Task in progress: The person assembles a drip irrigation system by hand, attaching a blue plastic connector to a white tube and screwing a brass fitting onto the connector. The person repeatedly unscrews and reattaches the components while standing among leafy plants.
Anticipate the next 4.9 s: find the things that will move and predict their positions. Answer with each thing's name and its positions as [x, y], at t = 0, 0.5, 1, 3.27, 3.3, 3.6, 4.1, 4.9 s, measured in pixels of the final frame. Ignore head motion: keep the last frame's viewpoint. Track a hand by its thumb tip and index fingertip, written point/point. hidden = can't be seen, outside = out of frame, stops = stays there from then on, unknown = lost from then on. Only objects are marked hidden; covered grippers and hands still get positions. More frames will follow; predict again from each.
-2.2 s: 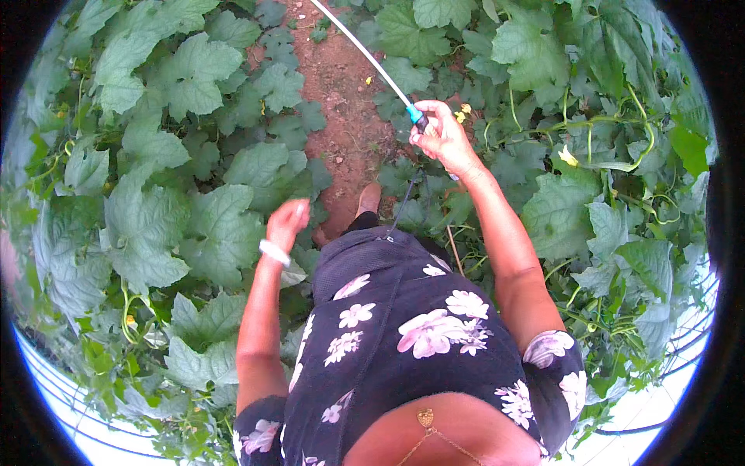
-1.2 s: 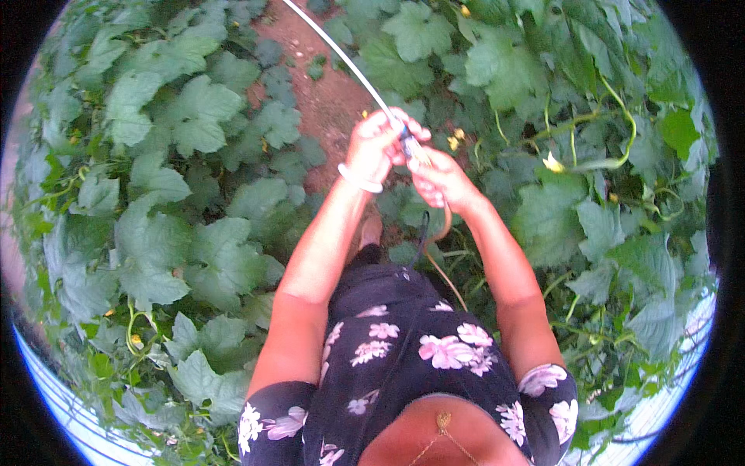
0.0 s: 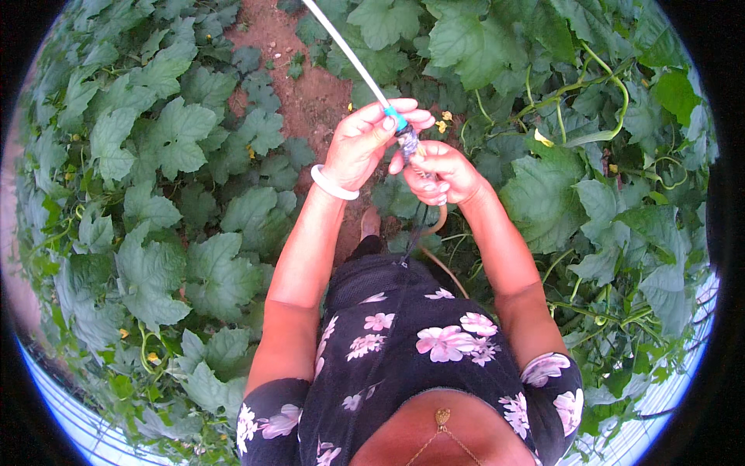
spray wand with blue connector, brass-colored handle and hose: [396, 119] [384, 115] [369, 110] [361, 147] [361, 148] [360, 151] [365, 151] [367, 158]
dark crumpled plastic strip: [407, 140] [397, 132] [389, 129] [372, 164] [372, 164] [371, 161] [376, 160] [339, 133]
left hand: [390, 117]/[408, 108] [383, 114]/[394, 104] [379, 107]/[386, 103] [368, 174]/[370, 169] [367, 176]/[368, 170] [371, 178]/[373, 176] [381, 169]/[380, 167] [325, 104]/[323, 94]
right hand: [411, 158]/[395, 164] [397, 155]/[396, 159] [386, 149]/[393, 146] [381, 174]/[387, 171] [381, 173]/[388, 170] [382, 175]/[387, 169] [388, 180]/[394, 167] [388, 186]/[395, 177]

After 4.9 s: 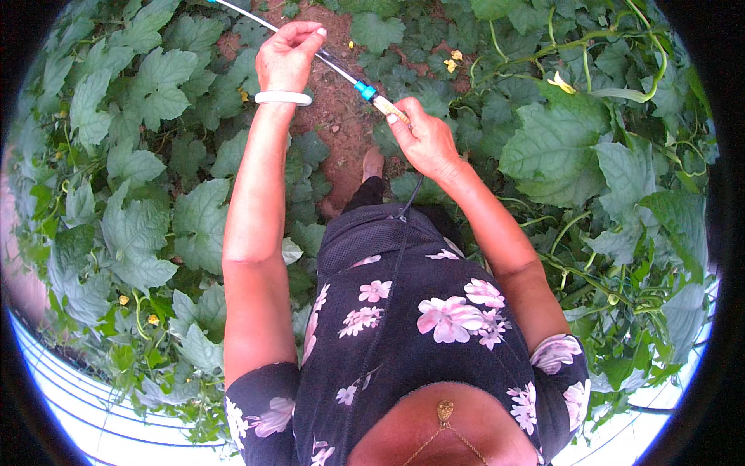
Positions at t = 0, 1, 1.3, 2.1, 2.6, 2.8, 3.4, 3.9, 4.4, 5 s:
spray wand with blue connector, brass-colored handle and hose: [365, 90] [362, 84] [357, 85] [364, 104] [372, 90] [372, 86] [399, 65] [391, 68] [407, 61] [376, 80]
dark crumpled plastic strip: [333, 62] [372, 91] [367, 92] [348, 93] [355, 92] [362, 92] [377, 114] [380, 133] [337, 114] [347, 125]
left hand: [317, 31]/[315, 20] [362, 80]/[369, 77] [354, 78]/[370, 73] [356, 66]/[358, 57] [342, 95]/[343, 91] [346, 103]/[355, 92] [370, 132]/[369, 128] [368, 162]/[372, 157] [325, 136]/[335, 124] [326, 119]/[331, 105]
right hand: [390, 121]/[398, 111] [385, 116]/[392, 101] [384, 115]/[385, 100] [386, 134]/[395, 121] [390, 123]/[394, 110] [380, 121]/[384, 100] [380, 121]/[377, 112] [383, 123]/[379, 115] [387, 112]/[387, 103] [369, 137]/[374, 131]

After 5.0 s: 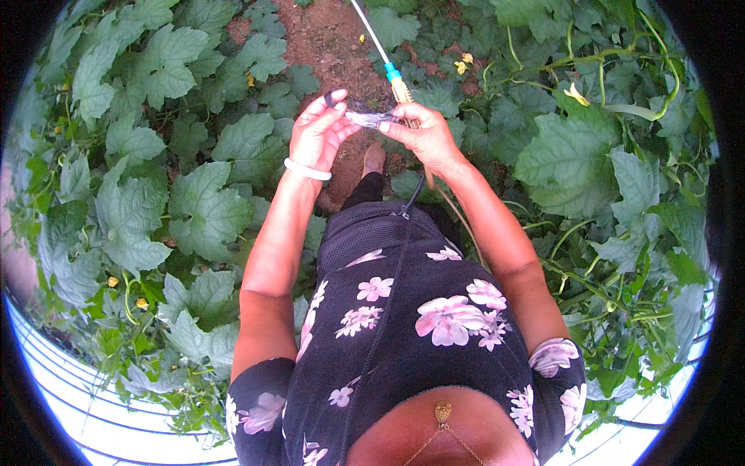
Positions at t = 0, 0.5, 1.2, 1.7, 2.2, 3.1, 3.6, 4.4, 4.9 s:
spray wand with blue connector, brass-colored handle and hose: [392, 72] [409, 58] [395, 77] [371, 87] [367, 91] [370, 94] stops
dark crumpled plastic strip: [359, 115] [387, 112] [351, 95] [374, 101] [375, 101] [382, 108] stops
left hand: [338, 107]/[344, 94] [349, 118]/[348, 88] [344, 90]/[346, 85] [370, 98]/[368, 95] [375, 103]/[375, 99] [380, 116]/[379, 112] [371, 113]/[373, 114] [365, 109]/[375, 106] [370, 96]/[381, 87]
right hand: [380, 129]/[385, 124] [392, 120]/[397, 114] [392, 140]/[395, 122] [394, 139]/[387, 127] [395, 137]/[398, 96] [393, 128]/[390, 100] stops

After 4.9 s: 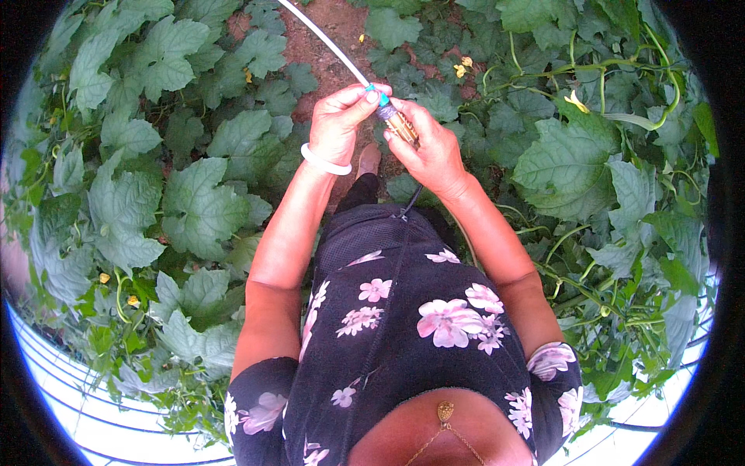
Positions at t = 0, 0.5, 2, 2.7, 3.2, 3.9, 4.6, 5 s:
spray wand with blue connector, brass-colored handle and hose: [377, 96] [381, 88] [379, 115] [385, 120] [401, 82] [394, 93] stops
dark crumpled plastic strip: [387, 111] [389, 106] [396, 119] [409, 107] [413, 99] [401, 105] [409, 107] [409, 103]
left hand: [373, 96]/[384, 87] [374, 110]/[381, 112] [358, 114]/[363, 105] [414, 100]/[407, 106] [405, 125]/[402, 121] [369, 83]/[354, 64] [407, 100]/[407, 94] [402, 106]/[399, 108]
right hand: [390, 134]/[398, 101] [395, 130]/[404, 95] [394, 140]/[392, 132] [394, 143]/[394, 133] [416, 115]/[420, 90] [411, 120]/[413, 102] [416, 119]/[419, 101] [417, 119]/[422, 110]

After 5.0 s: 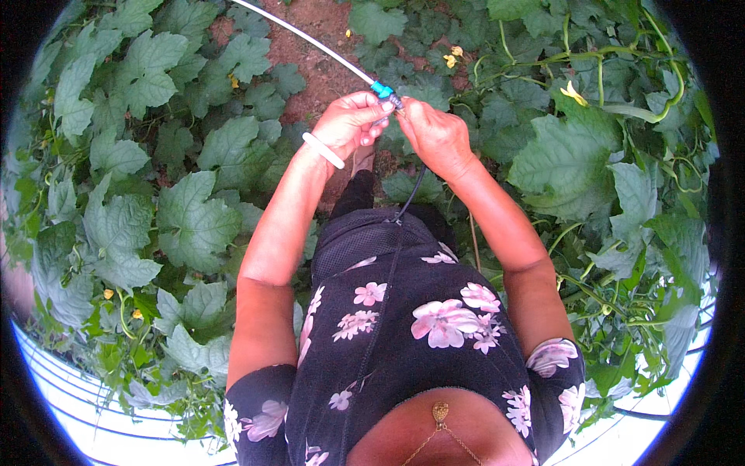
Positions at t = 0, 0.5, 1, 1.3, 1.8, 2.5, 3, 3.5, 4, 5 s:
spray wand with blue connector, brass-colored handle and hose: [382, 91] [380, 94] [377, 85] [376, 92] [375, 93] [359, 104] [355, 108] [358, 92] [362, 90] [346, 59]
dark crumpled plastic strip: [395, 103] [393, 105] [387, 101] [386, 105] [386, 102] [384, 108] [381, 112] [378, 98] [371, 88] [359, 69]
left hand: [388, 106]/[385, 108] [385, 107]/[380, 106] [379, 104]/[377, 104] [377, 109]/[374, 108] [387, 107]/[389, 93] [380, 111]/[375, 106] [377, 121]/[385, 112] [377, 107]/[383, 95] [381, 87]/[383, 80] [352, 81]/[358, 61]
right hand: [404, 118]/[409, 109] [402, 120]/[408, 114] [394, 118]/[407, 106] [393, 125]/[401, 111] [405, 94]/[394, 100] [284, 36]/[289, 64] outside/[302, 42] outside/[296, 14] outside/[282, 16] [352, 85]/[368, 86]

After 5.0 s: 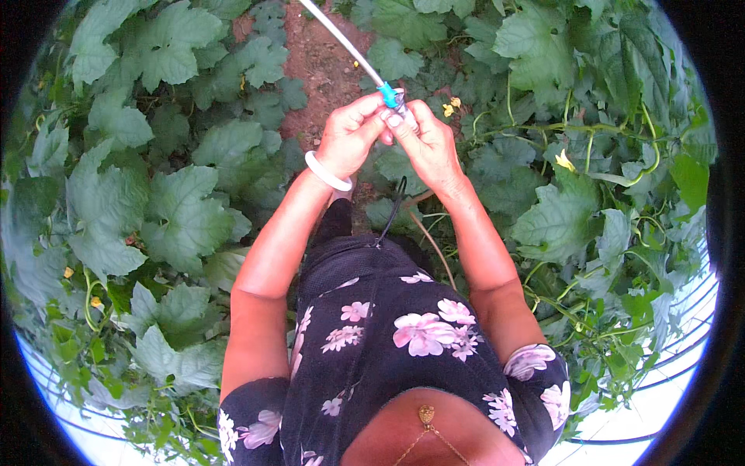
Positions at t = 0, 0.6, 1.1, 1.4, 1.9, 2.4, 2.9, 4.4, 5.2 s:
spray wand with blue connector, brass-colored handle and hose: [389, 94] [397, 105] [411, 108] [411, 119] [421, 111] [423, 104] [411, 109] [407, 129] [416, 137]
dark crumpled plastic strip: [398, 107] [404, 116] [417, 119] [419, 134] [428, 123] [425, 124] [421, 125] [406, 146] [416, 151]
left hand: [390, 117]/[398, 99] [395, 92]/[399, 87] [411, 97]/[415, 85] [419, 111]/[429, 92] [424, 114]/[428, 87] [419, 130]/[419, 127] [416, 128]/[416, 125] [394, 147]/[395, 141] [405, 156]/[405, 146]
right hand: [391, 120]/[399, 124] [396, 127]/[411, 128] [408, 126]/[415, 134] [417, 137]/[415, 150] [418, 130]/[420, 131] [435, 125]/[430, 135] [430, 132]/[431, 131] [418, 142]/[418, 164] [430, 147]/[428, 171]

